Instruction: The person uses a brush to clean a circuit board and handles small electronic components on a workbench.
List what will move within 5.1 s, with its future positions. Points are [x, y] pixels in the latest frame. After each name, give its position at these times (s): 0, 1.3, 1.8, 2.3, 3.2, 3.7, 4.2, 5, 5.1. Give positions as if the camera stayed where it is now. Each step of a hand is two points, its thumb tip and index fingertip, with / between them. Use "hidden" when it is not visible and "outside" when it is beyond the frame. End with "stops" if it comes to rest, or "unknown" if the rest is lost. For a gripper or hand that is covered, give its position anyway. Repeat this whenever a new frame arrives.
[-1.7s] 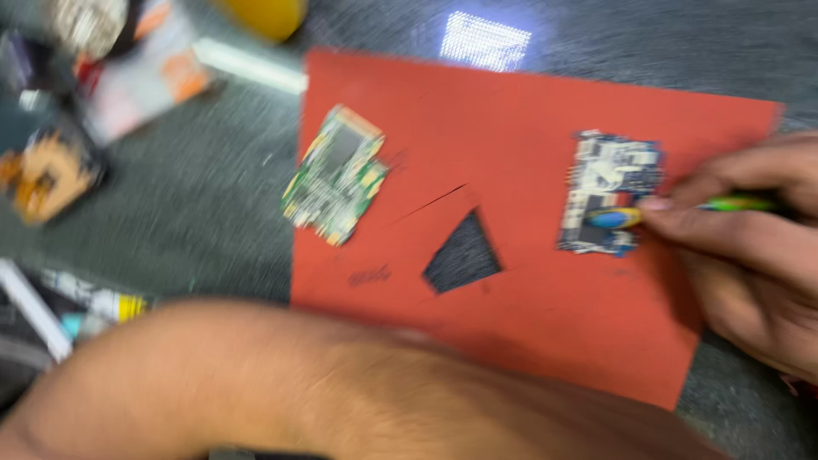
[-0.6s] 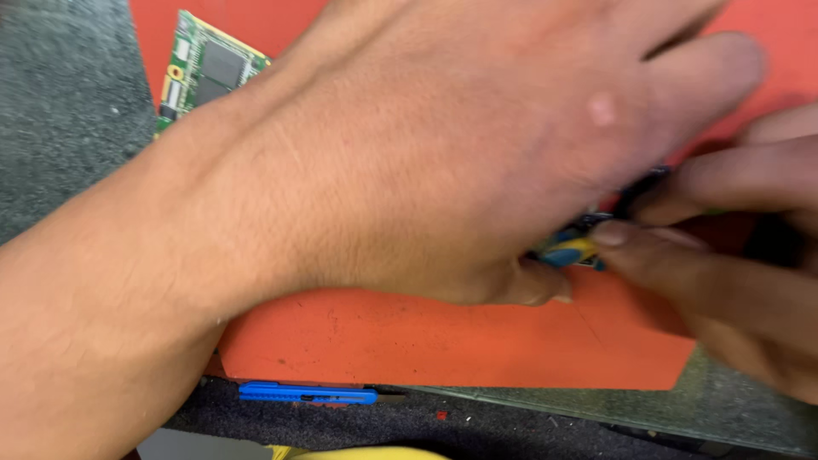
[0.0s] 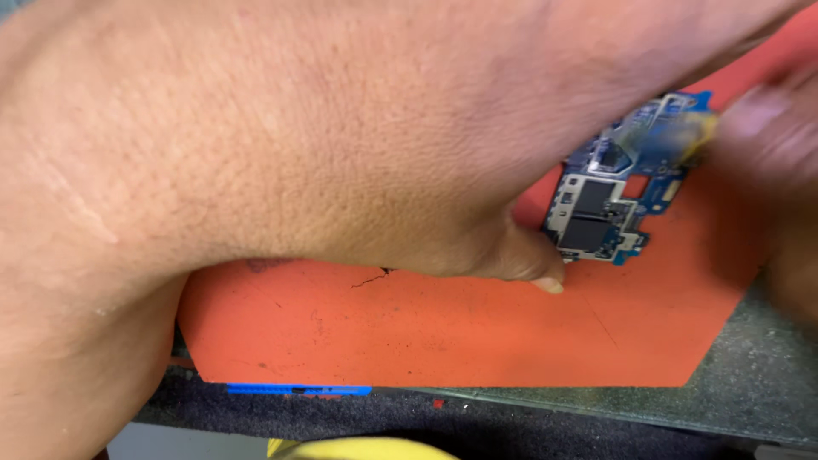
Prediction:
blue circuit board: [620, 179] hidden [652, 150] [645, 171] [537, 209] [565, 178] [559, 186] [541, 191] [549, 194]
blue and green toothbrush: [697, 134] [727, 143] [675, 191] [618, 232] [637, 199] [811, 96] [777, 139] [669, 175] [709, 162]
right hand: [655, 255]/[650, 230] [738, 125]/[701, 118] [717, 143]/[679, 148] [726, 188]/[703, 169] [621, 234]/[553, 213] [746, 170]/[725, 160] [720, 191]/[696, 175] [630, 233]/[598, 225] [663, 215]/[630, 211]

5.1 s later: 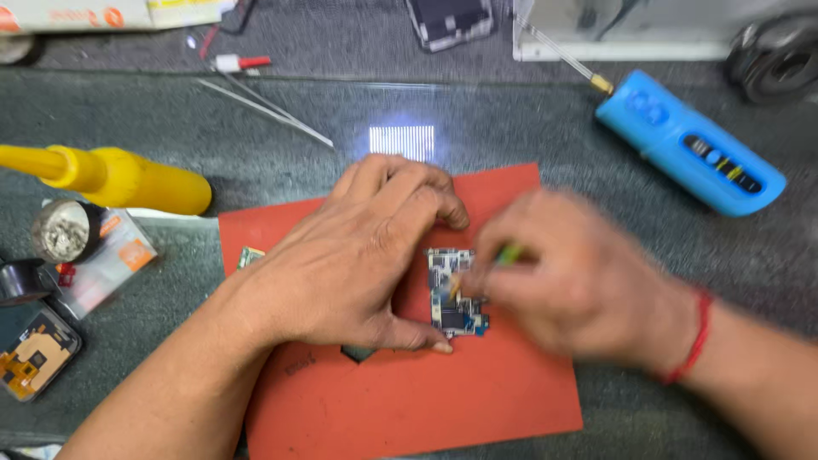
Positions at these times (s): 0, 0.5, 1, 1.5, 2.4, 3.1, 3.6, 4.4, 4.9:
blue circuit board: [455, 293] [465, 297] [461, 300] [461, 297] [486, 194] [480, 269] [473, 232] [460, 256] [471, 239]
blue and green toothbrush: [506, 256] [539, 242] [541, 248] [507, 254] [594, 209] [580, 251] [573, 231] [561, 238] [560, 217]
left hand: [438, 346]/[454, 218] [445, 352]/[457, 254] [442, 354]/[451, 254] [440, 348]/[458, 251] [437, 203]/[461, 115] [451, 336]/[465, 230] [439, 291]/[454, 200] [416, 299]/[451, 221] [426, 283]/[448, 194]
right hand: [502, 288]/[478, 290] [538, 280]/[503, 275] [543, 274]/[500, 265] [531, 262]/[510, 263] [546, 221]/[537, 158] [527, 278]/[522, 206] [514, 283]/[518, 201] [545, 255]/[524, 228] [543, 242]/[525, 216]

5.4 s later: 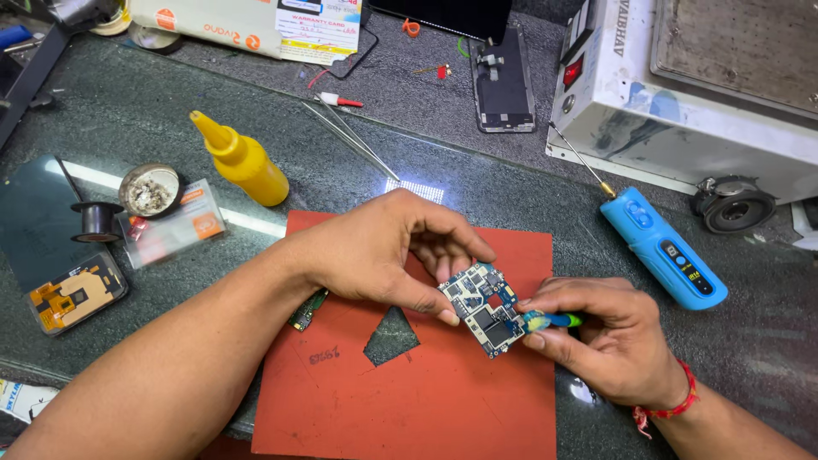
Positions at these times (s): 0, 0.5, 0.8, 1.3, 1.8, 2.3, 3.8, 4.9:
blue circuit board: [486, 308] [485, 295] [484, 303] [474, 322] [507, 291] [507, 287] [505, 284] [506, 280]
blue and green toothbrush: [559, 321] [552, 314] [543, 324] [565, 316] [590, 288] [583, 299] stops
left hand: [448, 321]/[493, 265] [447, 299]/[494, 250] [462, 281]/[469, 263] [468, 299]/[472, 275] [462, 340]/[505, 243] [463, 279]/[475, 255] [454, 310]/[473, 250] [455, 307]/[473, 250]
right hand: [537, 341]/[525, 309] [527, 330]/[524, 301] [510, 364]/[512, 266] [534, 324]/[525, 296] [554, 290]/[550, 277] [521, 332]/[534, 244] [522, 335]/[543, 260] [524, 331]/[547, 250]

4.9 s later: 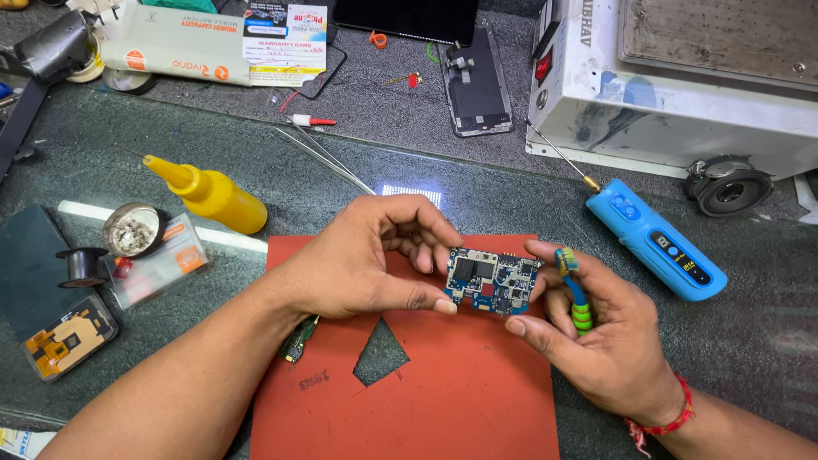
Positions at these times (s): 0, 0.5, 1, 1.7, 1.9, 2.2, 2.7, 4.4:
left hand: [442, 313]/[454, 255] [444, 320]/[453, 265] [443, 317]/[451, 265] [444, 329]/[448, 270] [444, 331]/[445, 273] [443, 329]/[443, 273] [442, 328]/[444, 268] [442, 325]/[451, 270]

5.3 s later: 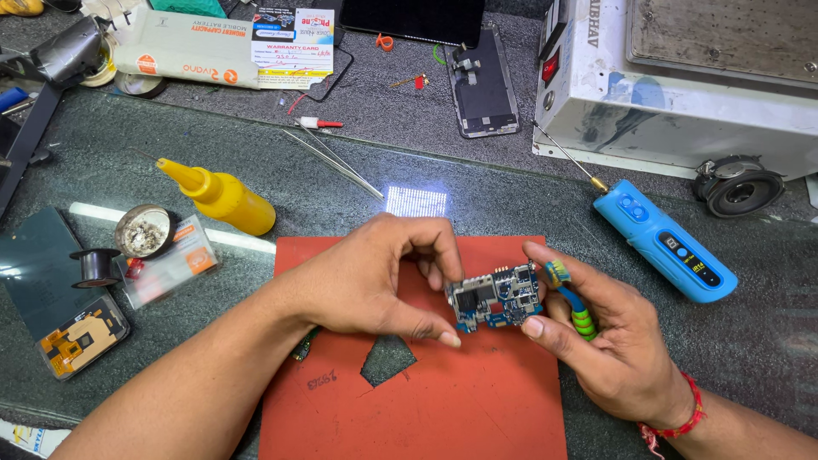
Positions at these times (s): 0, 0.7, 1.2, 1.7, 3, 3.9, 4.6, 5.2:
blue circuit board: [495, 298] [495, 301] [501, 287] [500, 268] [490, 285] [488, 285] stops
blue and green toothbrush: [573, 300] [579, 300] [582, 293] [591, 290] [579, 306] stops
left hand: [449, 344]/[447, 293] [468, 328]/[500, 262] [466, 281]/[480, 259] [463, 296]/[476, 236] [457, 315]/[478, 243] [454, 315]/[472, 245] [455, 323]/[473, 251] [453, 322]/[471, 252]
right hand: [533, 328]/[532, 253] [541, 311]/[535, 279] [529, 313]/[538, 263] [521, 325]/[546, 264] [512, 339]/[527, 278] [515, 337]/[526, 267] [514, 350]/[525, 277] [515, 345]/[525, 277]

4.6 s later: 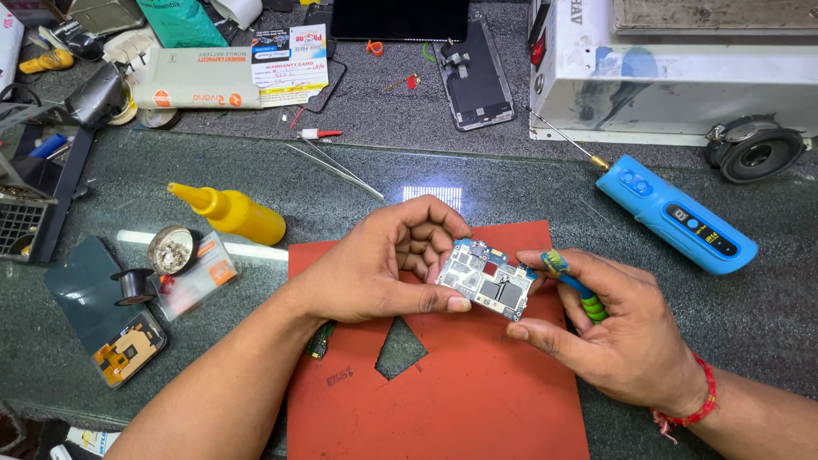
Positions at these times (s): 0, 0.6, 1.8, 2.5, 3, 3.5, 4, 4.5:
right hand: [520, 334]/[523, 261] [521, 329]/[523, 261] [524, 315]/[529, 248] [522, 318]/[524, 252] stops

